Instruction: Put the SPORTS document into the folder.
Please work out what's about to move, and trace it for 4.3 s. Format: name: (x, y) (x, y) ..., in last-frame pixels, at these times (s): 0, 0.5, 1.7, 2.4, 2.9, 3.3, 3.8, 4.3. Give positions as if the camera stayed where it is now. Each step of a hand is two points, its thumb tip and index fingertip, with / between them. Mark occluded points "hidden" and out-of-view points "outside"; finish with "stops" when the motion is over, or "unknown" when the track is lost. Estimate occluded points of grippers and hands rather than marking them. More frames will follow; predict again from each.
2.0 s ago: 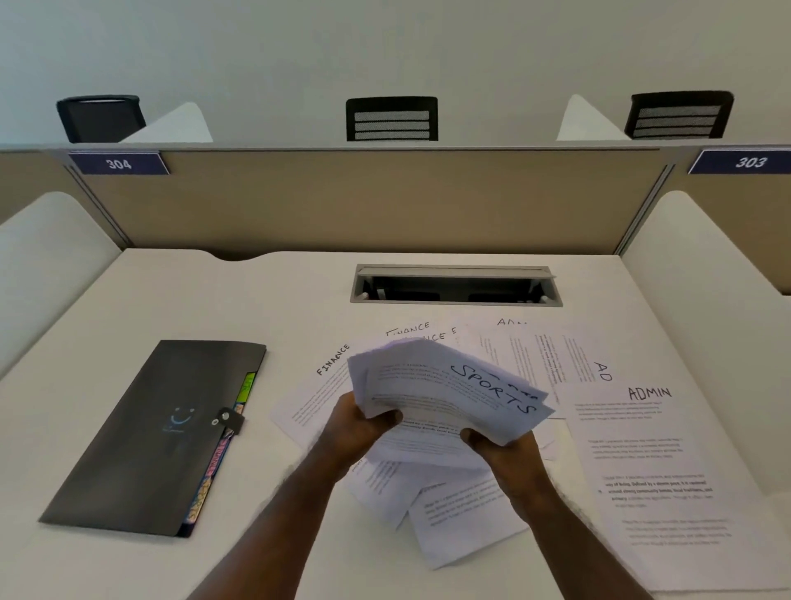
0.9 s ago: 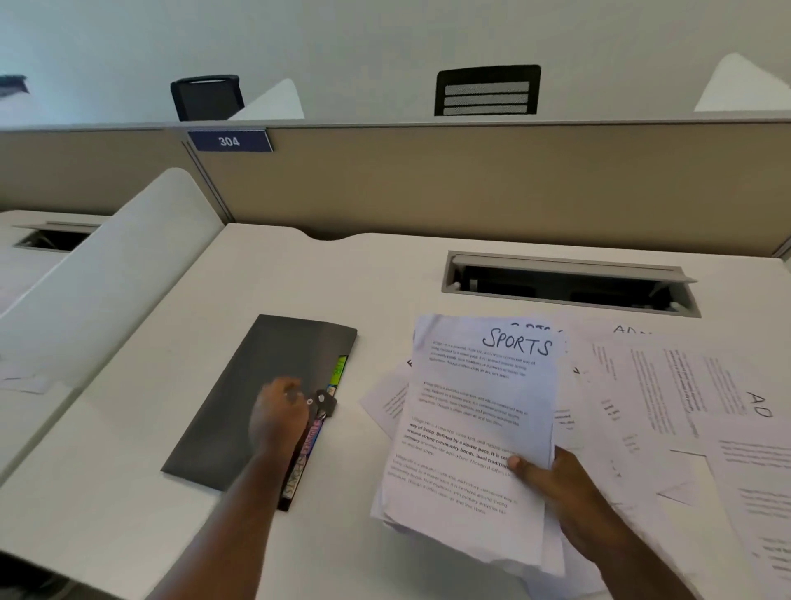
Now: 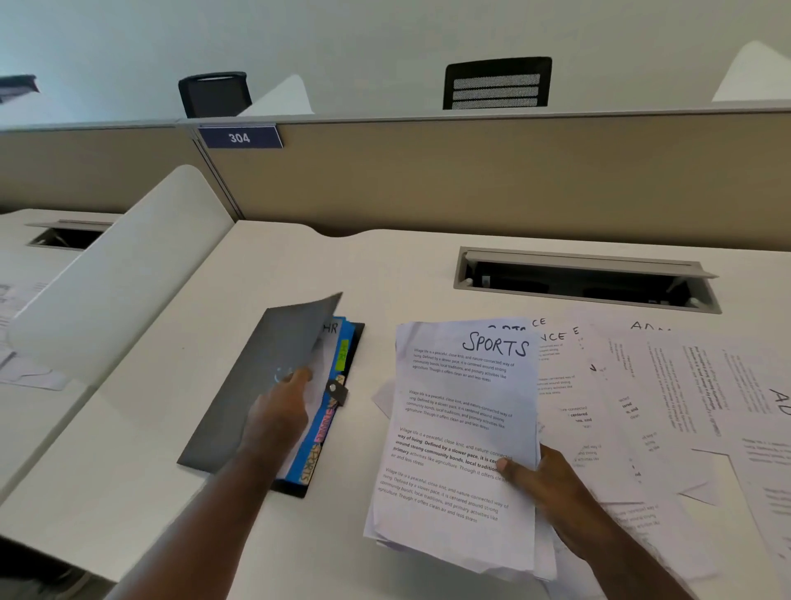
stack of SPORTS papers: (461, 440) (455, 441) (462, 436) (375, 392) (345, 367) (318, 391) (316, 382) (319, 373)
black expanding folder with smiley: (274, 393) (283, 381) (280, 377) (271, 367) (264, 371) (258, 373) (261, 374) (264, 376)
left hand: (290, 395)/(308, 378) (312, 404)/(267, 348) (303, 419)/(276, 372) (280, 413)/(278, 361) (271, 400)/(279, 354) (275, 408)/(282, 354) (297, 407)/(292, 364) (292, 417)/(306, 376)
right hand: (495, 460)/(492, 446) (490, 458)/(487, 444) (496, 456)/(493, 444) (413, 409)/(405, 391) (383, 363)/(373, 350) (341, 384)/(342, 370) (321, 387)/(322, 382) (298, 379)/(300, 391)

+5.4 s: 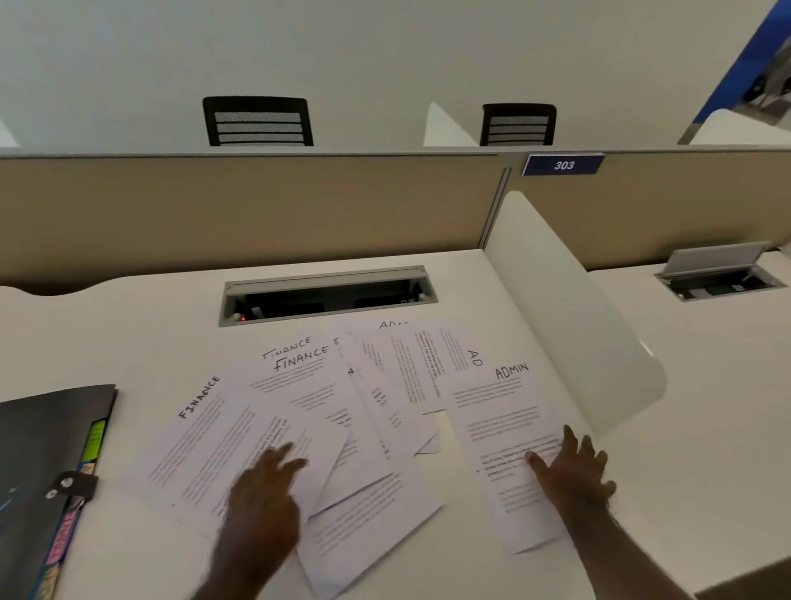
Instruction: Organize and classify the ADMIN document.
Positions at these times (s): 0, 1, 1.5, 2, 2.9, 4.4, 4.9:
ADMIN sheet: (509, 448) (495, 424) (384, 440) (226, 463) (221, 476) (207, 491) (204, 488)
FINANCE sheet: (393, 414) (393, 414) (393, 414) (393, 414) (383, 431) (389, 461) (392, 457)
left hand: (296, 510)/(311, 475) (414, 475)/(400, 449) (358, 470)/(348, 440) (207, 508)/(193, 480) (201, 514)/(193, 492) (185, 530)/(167, 510) (184, 527)/(169, 501)
right hand: (529, 454)/(570, 434) (537, 426)/(536, 414) (449, 434)/(442, 425) (402, 445)/(424, 408) (413, 465)/(407, 455) (352, 516)/(375, 460) (350, 524)/(374, 458)

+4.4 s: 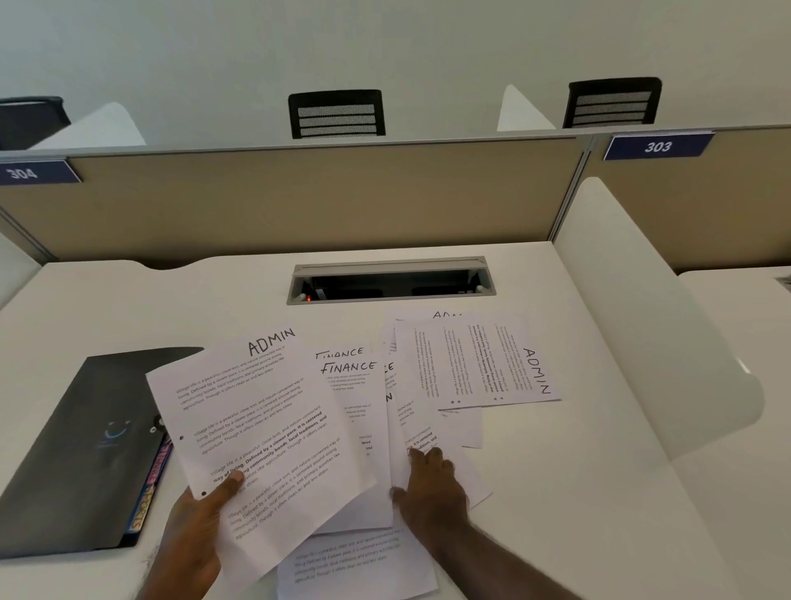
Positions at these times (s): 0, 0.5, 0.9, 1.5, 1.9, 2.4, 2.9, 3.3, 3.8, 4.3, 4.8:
ADMIN sheet: (263, 445) (261, 442) (256, 446) (265, 442) (274, 433) (326, 427) (393, 346) (445, 365) (365, 327) (309, 323) (310, 326)
ADMIN sheet: (478, 361) (478, 361) (478, 361) (477, 357) (476, 350) (514, 274) (407, 454) (406, 444) (349, 427) (306, 426) (305, 429)
ADMIN sheet: (436, 317) (436, 317) (436, 317) (436, 317) (436, 317) (436, 317) (436, 317) (436, 317) (436, 317) (437, 365) (476, 332)
left hand: (243, 475)/(232, 456) (243, 472)/(233, 449) (237, 476)/(225, 453) (247, 470)/(236, 454) (251, 463)/(245, 446) (291, 448)/(286, 428) (365, 457)/(376, 450) (344, 452)/(374, 463) (301, 468)/(299, 452) (257, 468)/(252, 452) (263, 469)/(260, 449)
right hand: (389, 491)/(416, 444) (386, 499)/(415, 441) (399, 480)/(408, 440) (513, 395)/(556, 376) (543, 377)/(550, 375) (613, 276)/(614, 263) (459, 369)/(460, 370) (460, 389)/(472, 382) (452, 403)/(477, 381) (448, 413)/(480, 376) (524, 360)/(528, 358)

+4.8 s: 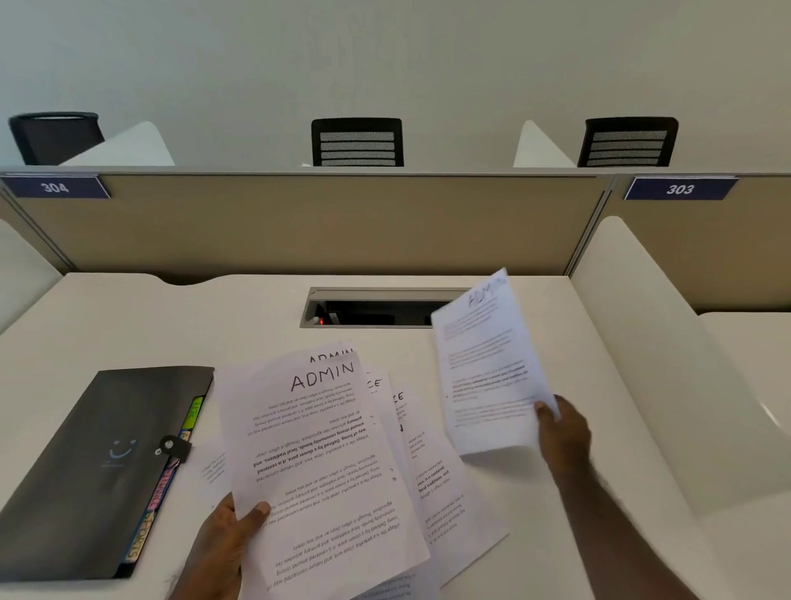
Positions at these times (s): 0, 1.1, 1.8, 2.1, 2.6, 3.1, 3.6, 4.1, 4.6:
ADMIN sheet: (492, 367) (424, 491) (503, 456) (516, 453) (605, 424) (530, 465) (518, 464) (507, 474) (510, 479)
FINANCE sheet: (213, 470) (213, 470) (284, 485) (300, 476) (436, 491) (412, 478) stops
FINANCE sheet: (373, 448) (373, 448) (373, 448) (373, 448) (373, 448) (337, 461) (328, 456) (321, 451) (273, 434)
left hand: (268, 503)/(266, 481) (361, 511)/(378, 493) (356, 528)/(345, 480) (342, 497)/(350, 453) (438, 539)/(476, 508) (372, 561)/(354, 492) (334, 524)/(347, 480) (302, 445)/(297, 412) (344, 515)/(335, 465)
right hand: (543, 402)/(547, 400) (477, 537)/(480, 519) (555, 517)/(554, 504) (567, 513)/(565, 497) (627, 497)/(628, 489) (569, 529)/(572, 524) (561, 530)/(563, 522) (558, 532)/(560, 524) (561, 543)/(561, 530)

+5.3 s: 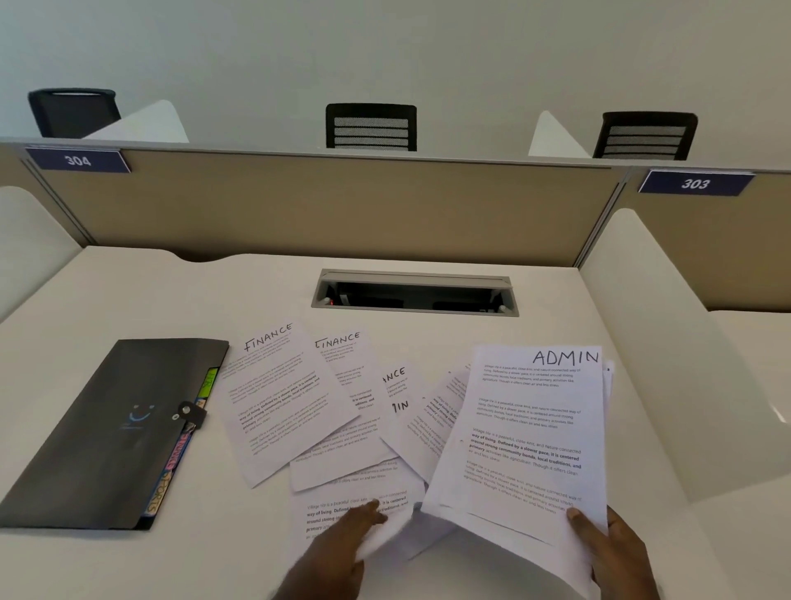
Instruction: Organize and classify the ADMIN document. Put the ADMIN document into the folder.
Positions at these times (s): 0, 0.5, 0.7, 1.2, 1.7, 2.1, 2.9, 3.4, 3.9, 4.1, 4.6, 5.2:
ADMIN sheet: (525, 455) (555, 442) (518, 456) (525, 403) (509, 403) hidden hidden hidden hidden hidden hidden hidden
ADMIN sheet: (358, 497) (353, 461) (334, 417) (441, 416) (425, 437) (402, 457) (408, 397) (400, 380) (299, 409) (284, 424) (273, 434) (278, 435)
left hand: (359, 548)/(386, 507) (325, 481)/(306, 484) (302, 453)/(303, 445) (414, 501)/(457, 483) (357, 415)/(325, 382) (354, 442)/(363, 420) (372, 407)/(374, 380) (375, 387)/(383, 372) (253, 375)/(263, 368) (159, 417)/(158, 408) (175, 443)/(160, 425) (176, 446)/(164, 429)
right hand: (570, 512)/(572, 502) (588, 502)/(592, 495) (561, 508)/(565, 498) (491, 496)/(498, 485) (485, 506)/(485, 477) (478, 479)/(453, 476) (452, 421)/(461, 392) (448, 401)/(456, 382) (364, 432)/(360, 418) (345, 446)/(343, 434) (335, 454)/(332, 445) (336, 456)/(333, 448)

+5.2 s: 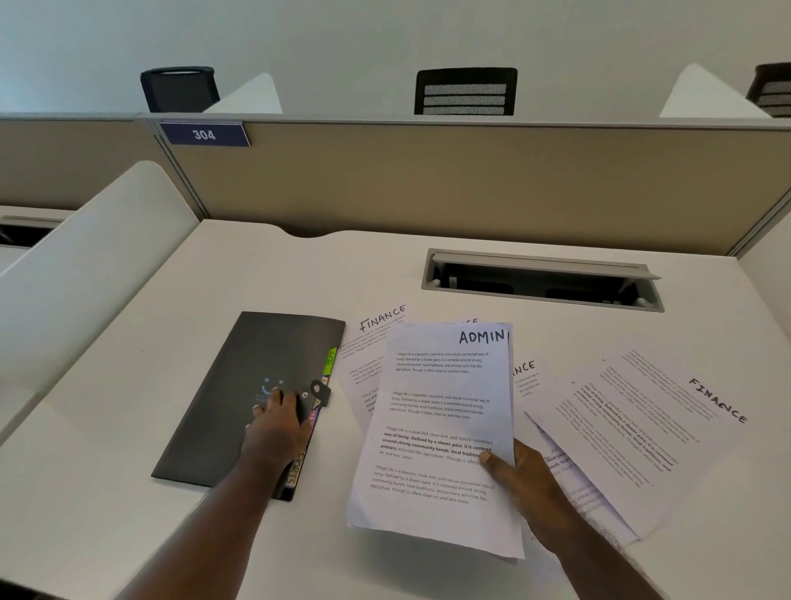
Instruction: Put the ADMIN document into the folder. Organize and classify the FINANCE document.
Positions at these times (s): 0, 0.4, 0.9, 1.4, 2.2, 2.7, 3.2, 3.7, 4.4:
black expanding folder with smiley: (253, 400) (248, 393) (246, 389) (239, 385) (266, 386) (254, 391) stops
ADMIN sheet: (441, 430) (439, 426) (423, 421) (332, 391) (286, 388) (301, 390) hidden hidden hidden
FINANCE sheet: (633, 435) (633, 435) (633, 435) (633, 435) (633, 435) (633, 435) (629, 430) (626, 426) (653, 402)
FINANCE sheet: (367, 365) (367, 365) (367, 365) (367, 365) (367, 365) (367, 365) (367, 365) (432, 388) (538, 427)
FINANCE sheet: (474, 392) (474, 392) (474, 392) (474, 392) (474, 392) (474, 392) (474, 392) (474, 392) (468, 358)
left hand: (307, 421)/(293, 404) (265, 392)/(275, 386) (272, 400)/(258, 371) (255, 397)/(260, 351) (275, 388)/(283, 353) (275, 410)/(288, 364) (307, 411)/(305, 375) (440, 449)/(426, 410) (468, 505)/(497, 493)
right hand: (481, 454)/(476, 445) (477, 447)/(473, 438) (459, 440)/(454, 430) (371, 399)/(368, 385) (266, 391)/(275, 387) (338, 406)/(337, 419) (603, 498)/(643, 458) (628, 491)/(636, 457) (761, 483)/(736, 454)

